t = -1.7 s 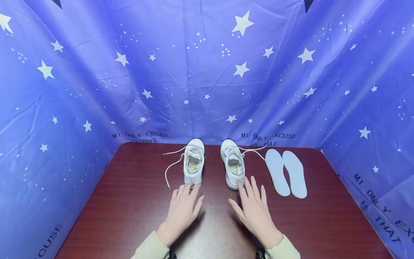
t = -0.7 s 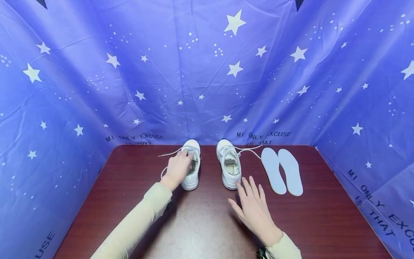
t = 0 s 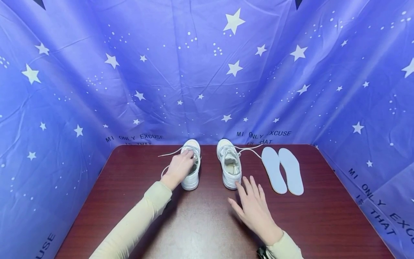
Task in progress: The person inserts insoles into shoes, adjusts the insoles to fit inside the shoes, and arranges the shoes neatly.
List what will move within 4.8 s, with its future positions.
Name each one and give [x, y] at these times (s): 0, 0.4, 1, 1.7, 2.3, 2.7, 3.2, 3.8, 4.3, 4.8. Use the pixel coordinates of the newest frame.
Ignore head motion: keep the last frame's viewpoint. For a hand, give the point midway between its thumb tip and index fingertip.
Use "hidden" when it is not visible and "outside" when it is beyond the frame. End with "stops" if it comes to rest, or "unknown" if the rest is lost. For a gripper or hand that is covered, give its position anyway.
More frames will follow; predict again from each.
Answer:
white sneaker: [192, 165] [192, 165] [192, 164] [191, 167] [190, 171] [191, 171] [192, 176] [195, 194] [206, 208] [210, 218]
left hand: [197, 163] [195, 160] [194, 158] [192, 156] [191, 162] [189, 162] [190, 166] [191, 182] [199, 199] [208, 210]
right hand: [238, 192] [238, 191] [239, 192] [242, 194] [243, 197] [244, 198] [246, 199] [247, 199] [250, 199] [250, 197]

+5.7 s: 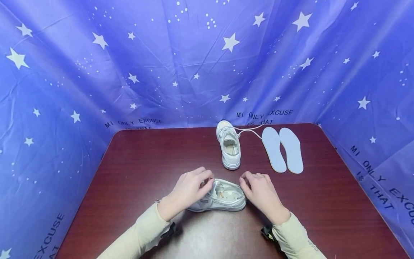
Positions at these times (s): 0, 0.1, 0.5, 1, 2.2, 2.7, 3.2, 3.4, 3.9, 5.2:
left hand: [218, 182] [221, 183] [220, 189] [219, 185] [220, 196] [216, 194] [213, 189] [213, 188] [215, 194] [215, 189]

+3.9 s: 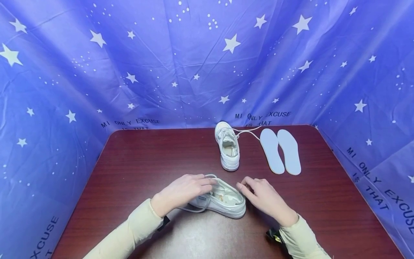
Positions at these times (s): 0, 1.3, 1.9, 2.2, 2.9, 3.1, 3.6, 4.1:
right hand: [244, 189] [239, 193] [240, 192] [237, 191] [229, 185] stops

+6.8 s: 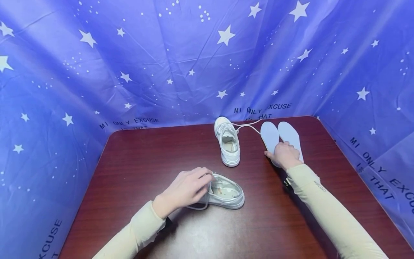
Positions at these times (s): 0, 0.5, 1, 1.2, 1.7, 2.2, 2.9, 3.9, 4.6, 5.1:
white insole: [272, 144] [272, 144] [268, 146] [268, 146] [267, 149] [267, 149] [271, 161] [264, 174] [257, 180] [255, 181]
right hand: [280, 151] [279, 152] [276, 152] [275, 151] [275, 153] [273, 151] [277, 162] [271, 175] [261, 182] [257, 182]

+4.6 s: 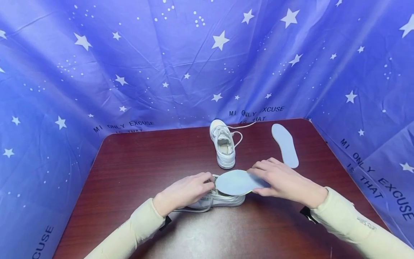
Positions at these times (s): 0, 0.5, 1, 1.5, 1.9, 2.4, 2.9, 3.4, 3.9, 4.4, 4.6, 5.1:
white insole: [252, 181] [250, 181] [248, 181] [244, 182] [239, 183] [234, 185] [231, 185] [232, 186] [236, 187] [236, 188] [235, 189] [232, 190]
right hand: [256, 183] [253, 182] [250, 183] [247, 184] [243, 185] [240, 187] [238, 188] [239, 189] [251, 190] [249, 188] [250, 189] [246, 190]

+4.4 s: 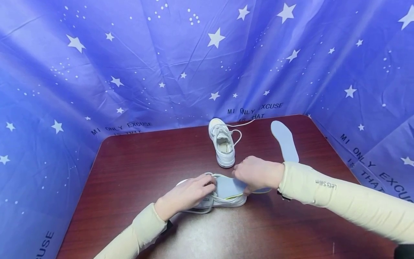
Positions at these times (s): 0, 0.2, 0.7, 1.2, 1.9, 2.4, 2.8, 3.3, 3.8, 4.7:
white insole: [236, 187] [235, 189] [232, 189] [226, 189] [223, 190] stops
right hand: [249, 187] [249, 188] [246, 189] [242, 188] [238, 189] [234, 189] [232, 191] [234, 191] [243, 192] [238, 190]

